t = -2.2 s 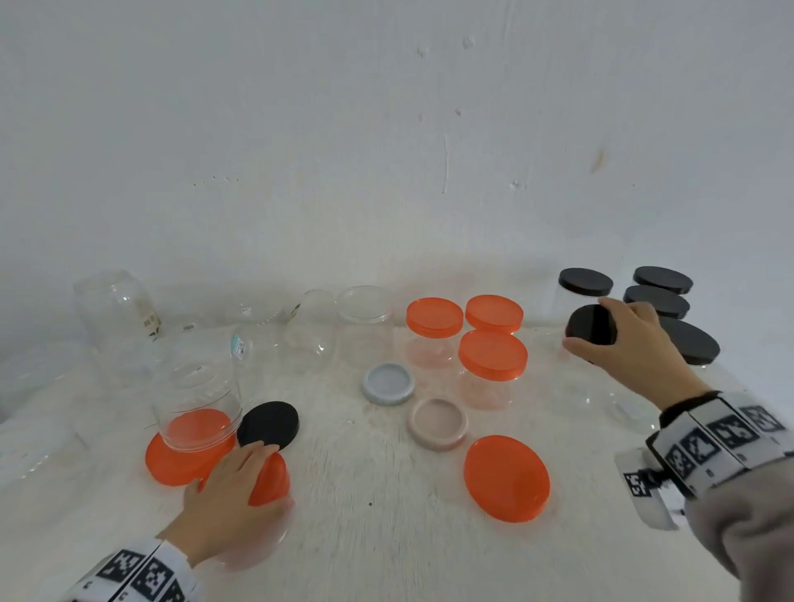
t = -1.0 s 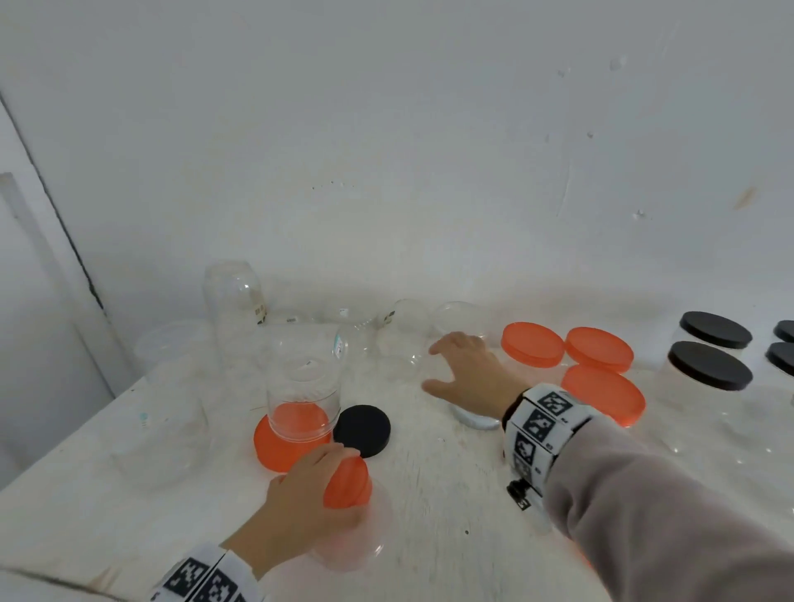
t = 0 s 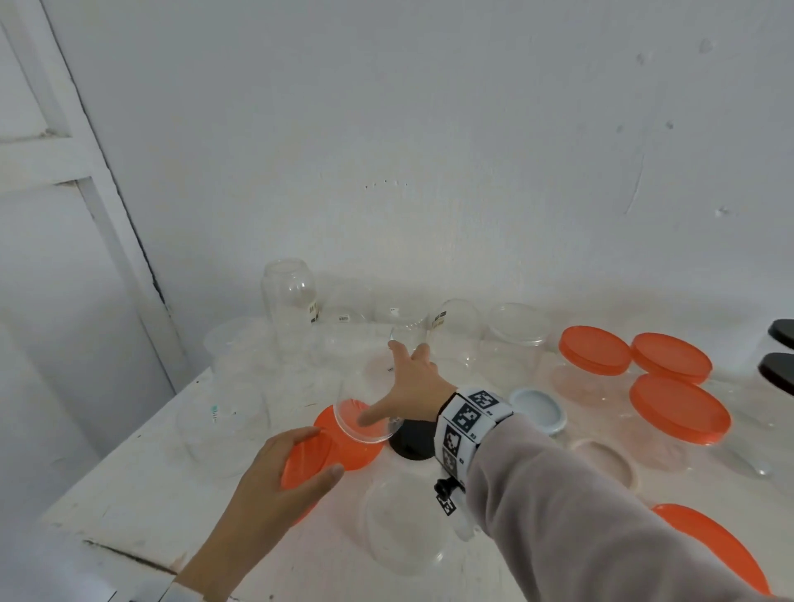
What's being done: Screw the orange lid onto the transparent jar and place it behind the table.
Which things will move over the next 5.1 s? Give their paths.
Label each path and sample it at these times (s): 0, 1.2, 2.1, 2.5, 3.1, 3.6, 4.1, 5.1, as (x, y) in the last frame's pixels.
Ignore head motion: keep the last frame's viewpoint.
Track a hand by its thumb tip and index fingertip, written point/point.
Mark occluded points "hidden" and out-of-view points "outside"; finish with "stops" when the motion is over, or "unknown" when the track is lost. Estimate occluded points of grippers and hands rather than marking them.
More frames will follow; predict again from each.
orange lid: (305, 460) (466, 451) (529, 458) (561, 467) (571, 478) (540, 485) stops
short wide clear jar: (370, 400) (534, 472) (540, 496) (544, 508) (550, 516) (531, 520) stops
left hand: (343, 465)/(323, 424) (480, 410)/(480, 412) (571, 438)/(533, 414) (608, 509)/(571, 433) (612, 537)/(561, 423) (553, 550)/(516, 437) (550, 545)/(512, 442) (549, 543)/(514, 445)
right hand: (359, 421)/(386, 344) (559, 501)/(556, 448) (560, 559)/(564, 448) (551, 549)/(551, 456) (566, 550)/(561, 442) (561, 540)/(504, 430) (524, 532)/(510, 430) (518, 510)/(515, 430)

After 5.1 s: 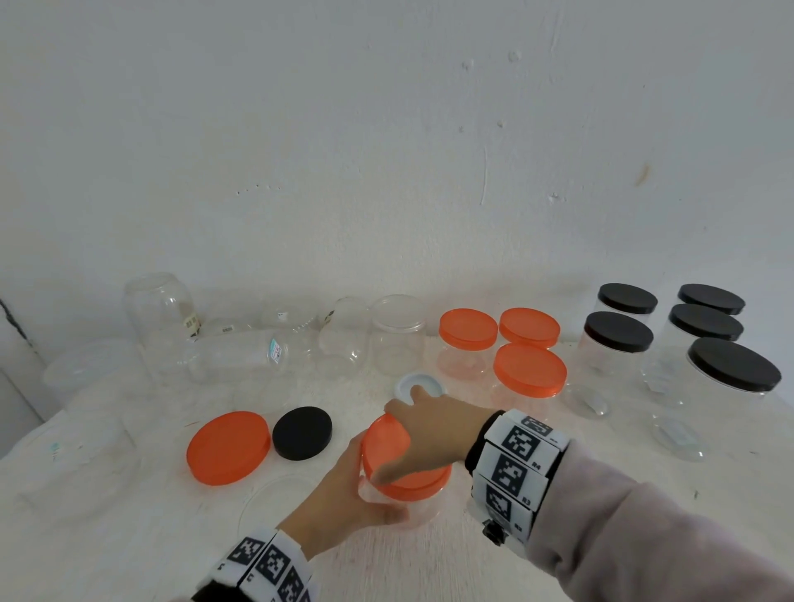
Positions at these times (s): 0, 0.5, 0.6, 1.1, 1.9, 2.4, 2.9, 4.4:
right hand: (374, 487)/(384, 413) (376, 482)/(382, 414) (387, 492)/(380, 414) (373, 478)/(388, 415) (392, 501)/(375, 415) (387, 508)/(376, 421) (366, 497)/(386, 418) (368, 496)/(391, 421)

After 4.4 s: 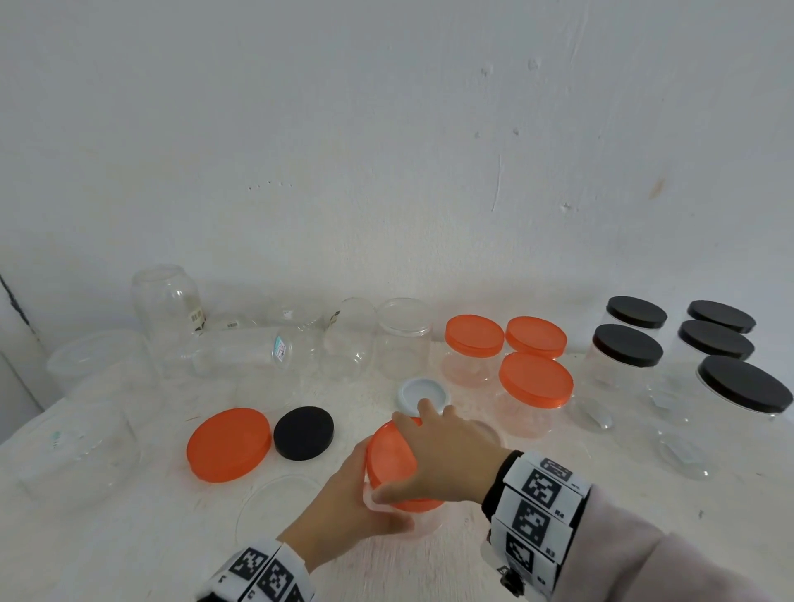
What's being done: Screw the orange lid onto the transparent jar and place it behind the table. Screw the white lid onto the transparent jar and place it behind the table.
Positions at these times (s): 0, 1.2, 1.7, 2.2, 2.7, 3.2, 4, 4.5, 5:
orange lid: (404, 465) hidden hidden (354, 422) (359, 376) (357, 348) stops
short wide clear jar: (406, 509) hidden hidden (352, 468) (360, 412) (356, 379) stops
white lid: (423, 396) (423, 396) (423, 396) (423, 396) (423, 396) (423, 396) (425, 404) (412, 408) (370, 367)
clear jar with printed label: (349, 335) (349, 335) (360, 333) (376, 329) (475, 365) (535, 422) (569, 441) (531, 455) (441, 445)

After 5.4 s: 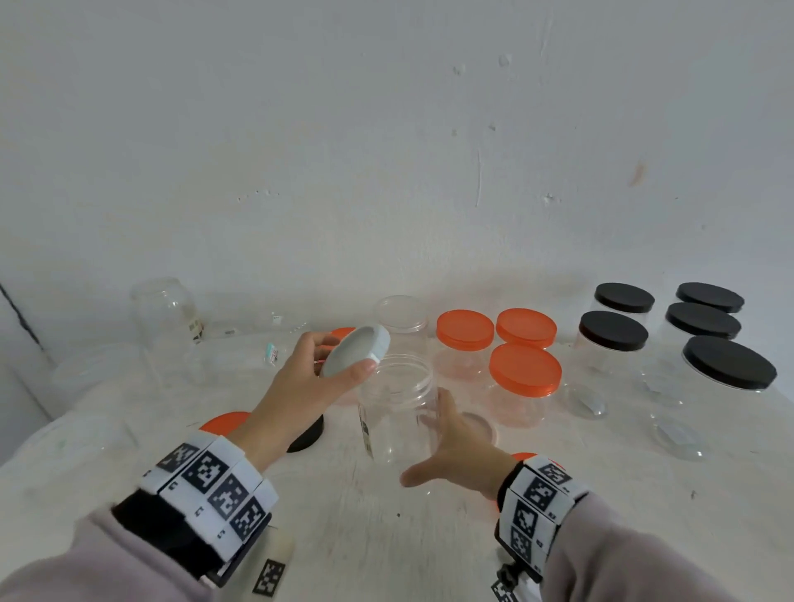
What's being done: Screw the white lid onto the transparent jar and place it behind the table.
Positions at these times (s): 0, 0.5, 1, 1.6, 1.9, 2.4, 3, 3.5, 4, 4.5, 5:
white lid: (356, 353) (408, 376) (414, 387) (407, 387) (404, 393) stops
clear jar with printed label: (401, 422) (409, 442) (413, 447) (405, 448) stops
left hand: (375, 357)/(345, 335) (428, 410)/(400, 347) (435, 421)/(403, 346) (430, 459)/(397, 379) (430, 455)/(396, 380) (431, 456)/(401, 381) (427, 455)/(400, 384) (428, 455)/(402, 378) (429, 455)/(403, 377) (430, 455)/(405, 379) (430, 456)/(398, 381)
right hand: (395, 481)/(419, 393) (399, 461)/(423, 375) (401, 463)/(422, 381) (401, 434)/(383, 348) (413, 432)/(367, 361) (376, 433)/(384, 370) (364, 410)/(406, 373) (369, 408)/(390, 372) (372, 414)/(383, 371) (382, 421)/(372, 371) (382, 432)/(374, 369)

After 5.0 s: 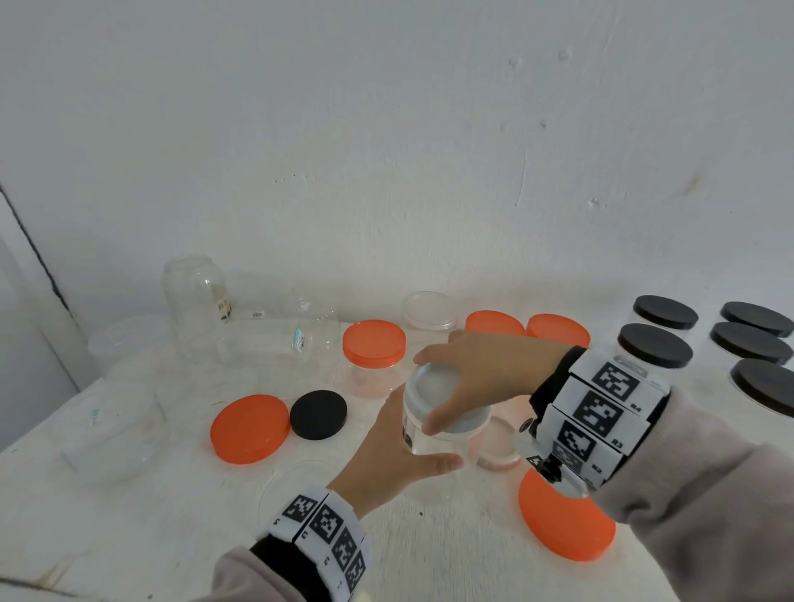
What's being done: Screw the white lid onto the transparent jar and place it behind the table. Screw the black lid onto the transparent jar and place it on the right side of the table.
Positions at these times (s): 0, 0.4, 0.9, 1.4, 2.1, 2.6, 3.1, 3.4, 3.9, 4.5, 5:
white lid: (445, 397) (444, 396) (442, 393) (444, 395) (382, 241) (359, 269) (376, 264) stops
clear jar with printed label: (438, 451) (438, 449) (436, 450) (433, 449) (364, 261) (362, 302) (369, 300) stops
black lid: (319, 415) (319, 415) (319, 415) (319, 415) (319, 415) (319, 415) (319, 415) (319, 415) (319, 415) (330, 410) (343, 410)
tall clear jar with blue sticker: (266, 341) (266, 341) (266, 341) (266, 341) (266, 341) (266, 341) (266, 341) (259, 338) (283, 343) (403, 370) (448, 423)
left hand: (466, 459)/(433, 379) (465, 460)/(432, 382) (466, 459)/(434, 380) (339, 426)/(326, 383) (288, 427)/(263, 388) (289, 427)/(257, 387) (288, 427)/(260, 389) (288, 425)/(259, 387) (287, 426)/(263, 389) (343, 426)/(328, 379) (366, 418)/(347, 382)
right hand: (419, 431)/(409, 365) (434, 433)/(403, 356) (417, 422)/(414, 350) (426, 433)/(421, 354) (362, 268)/(383, 211) (343, 287)/(364, 255) (299, 291)/(320, 267) (269, 364)/(272, 318) (296, 376)/(310, 336) (426, 369)/(424, 380) (456, 482)/(452, 425)

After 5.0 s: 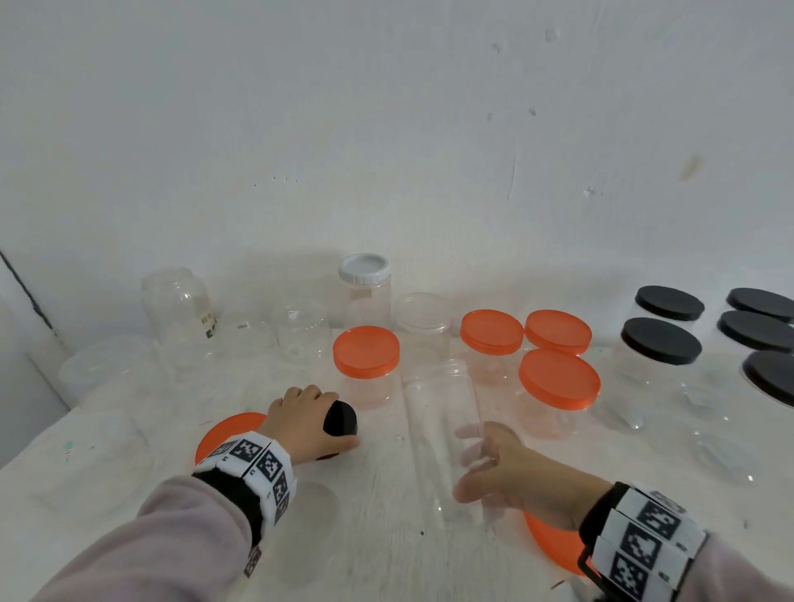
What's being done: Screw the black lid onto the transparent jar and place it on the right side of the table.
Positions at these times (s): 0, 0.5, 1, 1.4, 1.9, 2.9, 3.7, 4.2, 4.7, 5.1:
black lid: (336, 426) (373, 370) (443, 393) (455, 410) (444, 414) (436, 420) (443, 424) stops
tall clear jar with blue sticker: (445, 438) (427, 440) (441, 466) (442, 473) (441, 475) (433, 476) (441, 478) (440, 483) stops
left hand: (360, 433)/(339, 395) (400, 359)/(396, 358) (476, 422)/(447, 352) (489, 447)/(457, 363) (465, 479)/(413, 367) (467, 482)/(436, 401) (469, 480)/(439, 406) (467, 488)/(440, 405) stops
right hand: (455, 505)/(450, 438) (427, 511)/(442, 418) (432, 484)/(443, 394) (431, 484)/(443, 392) (460, 438)/(441, 356) (450, 453)/(390, 394) (415, 453)/(418, 410) (438, 470)/(385, 411) (449, 474)/(408, 397) (427, 469)/(428, 399)

